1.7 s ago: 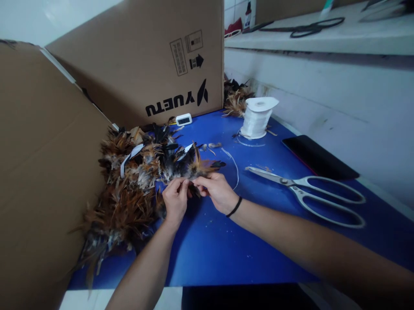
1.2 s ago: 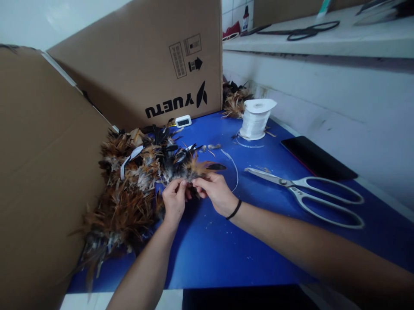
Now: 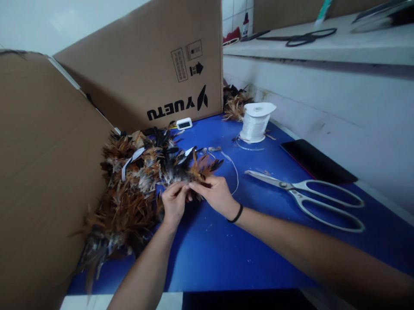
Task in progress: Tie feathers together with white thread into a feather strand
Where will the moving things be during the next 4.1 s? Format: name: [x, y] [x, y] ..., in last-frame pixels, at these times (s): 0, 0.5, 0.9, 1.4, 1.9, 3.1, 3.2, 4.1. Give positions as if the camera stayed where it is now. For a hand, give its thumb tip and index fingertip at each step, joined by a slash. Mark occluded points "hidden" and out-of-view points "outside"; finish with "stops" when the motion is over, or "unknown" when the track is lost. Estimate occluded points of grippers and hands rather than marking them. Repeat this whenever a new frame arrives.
bunch of brown feathers: [197, 172] [198, 171] [200, 168] [199, 172] [193, 179] [181, 168] [181, 168] [188, 168]
left hand: [188, 185]/[191, 194] [190, 186]/[194, 192] [192, 186]/[196, 190] [193, 188]/[195, 196] [188, 186]/[189, 194] [186, 184]/[185, 186] [188, 184]/[187, 187] [188, 184]/[190, 188]
right hand: [190, 184]/[194, 195] [192, 184]/[195, 192] [193, 182]/[199, 190] [193, 186]/[198, 195] [199, 186]/[197, 185] [202, 189]/[202, 185] [202, 190]/[200, 182] [201, 185]/[205, 183]

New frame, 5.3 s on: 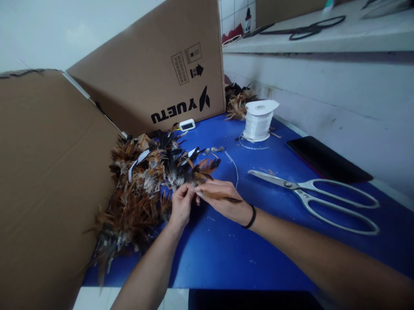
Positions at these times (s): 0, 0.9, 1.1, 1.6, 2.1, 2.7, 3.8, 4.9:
bunch of brown feathers: [199, 175] [201, 176] [202, 175] [196, 180] [190, 180] [186, 170] [174, 167] [185, 170]
left hand: [196, 188]/[198, 195] [197, 188]/[198, 196] [198, 189]/[199, 196] [192, 187]/[193, 198] [187, 185]/[189, 191] [185, 182]/[187, 187] [176, 180]/[178, 184] [187, 183]/[189, 187]
right hand: [202, 194]/[194, 196] [202, 190]/[197, 189] [202, 188]/[200, 189] [199, 190]/[201, 190] [204, 185]/[203, 184] [200, 191]/[197, 189] [190, 199]/[193, 196] [194, 193]/[196, 190]

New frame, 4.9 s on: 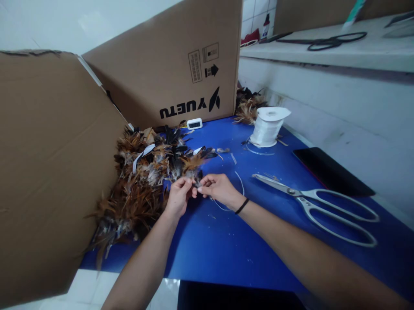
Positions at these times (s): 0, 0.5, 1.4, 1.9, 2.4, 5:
bunch of brown feathers: [191, 166] [188, 165] [190, 165] [190, 165] [204, 181] hidden
left hand: [193, 179]/[194, 183] [190, 178]/[190, 181] [190, 178]/[191, 182] [190, 180]/[191, 184] [198, 188]/[199, 196] unknown
right hand: [198, 190]/[201, 187] [201, 182]/[204, 184] [197, 185]/[197, 188] [202, 178]/[207, 179] [210, 172]/[211, 171] [207, 173]/[201, 176]

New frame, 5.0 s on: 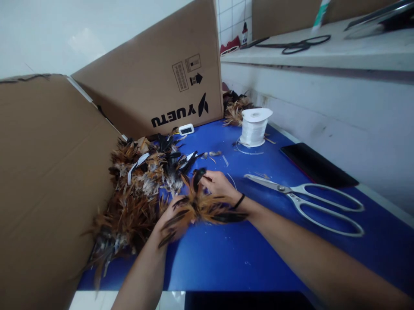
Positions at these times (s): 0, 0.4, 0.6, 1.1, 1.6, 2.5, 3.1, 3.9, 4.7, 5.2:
bunch of brown feathers: hidden [193, 201] [193, 195] [182, 174] [189, 174] [178, 170] [202, 179] [203, 179] [205, 181] [204, 190]
piece of white thread: [233, 182] [233, 182] [233, 182] [233, 182] [233, 182] [211, 207] [208, 203] [210, 194] [208, 196] [205, 197]
right hand: [199, 179]/[194, 181] [198, 180]/[195, 181] [196, 186]/[195, 184] [201, 187]/[196, 185] [188, 194]/[191, 191] [212, 207]/[215, 207] [213, 206]/[216, 208] [217, 191]/[217, 194] [216, 194]/[216, 198] [205, 190]/[206, 194]

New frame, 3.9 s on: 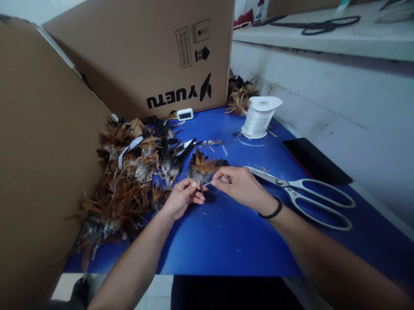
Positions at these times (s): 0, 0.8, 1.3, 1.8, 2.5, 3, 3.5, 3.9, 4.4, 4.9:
bunch of brown feathers: [202, 168] [203, 170] [202, 179] [202, 170] [207, 175] [198, 167] [203, 165] [201, 164] [198, 163] [196, 168]
piece of white thread: [208, 183] [205, 186] [202, 188] [195, 187] [193, 184] [187, 182] [195, 183] [197, 182] [196, 183] [200, 185]
left hand: [199, 183]/[199, 187] [198, 182]/[199, 190] [206, 195]/[206, 207] [193, 181]/[196, 188] [195, 184]/[199, 193] [187, 180]/[192, 188] [195, 186]/[197, 185] [195, 181]/[195, 178] [194, 184]/[196, 185] [194, 186]/[196, 187]
right hand: [216, 181]/[215, 184] [215, 184]/[214, 188] [204, 179]/[204, 183] [201, 186]/[202, 191] [201, 173]/[197, 179] [193, 179]/[193, 185] [196, 178]/[201, 182] [199, 177]/[206, 182] [196, 179]/[209, 187] [199, 184]/[202, 189]

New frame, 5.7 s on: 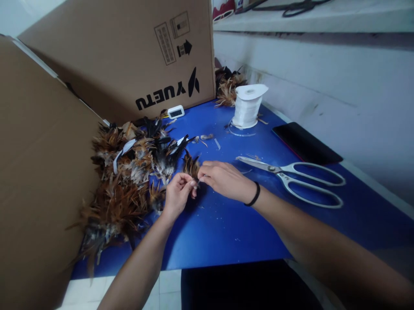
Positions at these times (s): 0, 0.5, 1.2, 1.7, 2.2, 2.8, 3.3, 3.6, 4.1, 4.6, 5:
piece of white thread: [197, 182] [198, 184] [198, 188] [201, 193] [196, 173] [196, 174] [193, 173] [193, 174] [195, 178] [193, 182] [194, 183]
left hand: [195, 180]/[192, 182] [201, 184]/[195, 185] [203, 187]/[196, 188] [205, 189]/[201, 195] [200, 187]/[196, 186] [202, 186]/[197, 187] [200, 187]/[194, 187] [200, 188]/[193, 186] [201, 188]/[192, 185] [199, 185]/[190, 183] [200, 184]/[190, 183]
right hand: [204, 177]/[202, 181] [198, 181]/[201, 183] [199, 186]/[200, 188] [194, 189]/[195, 191] [205, 186]/[201, 191] [202, 185]/[205, 189] [203, 186]/[203, 191] [205, 188]/[200, 186] [206, 188]/[203, 184] [205, 186]/[203, 185] [205, 185]/[199, 184]

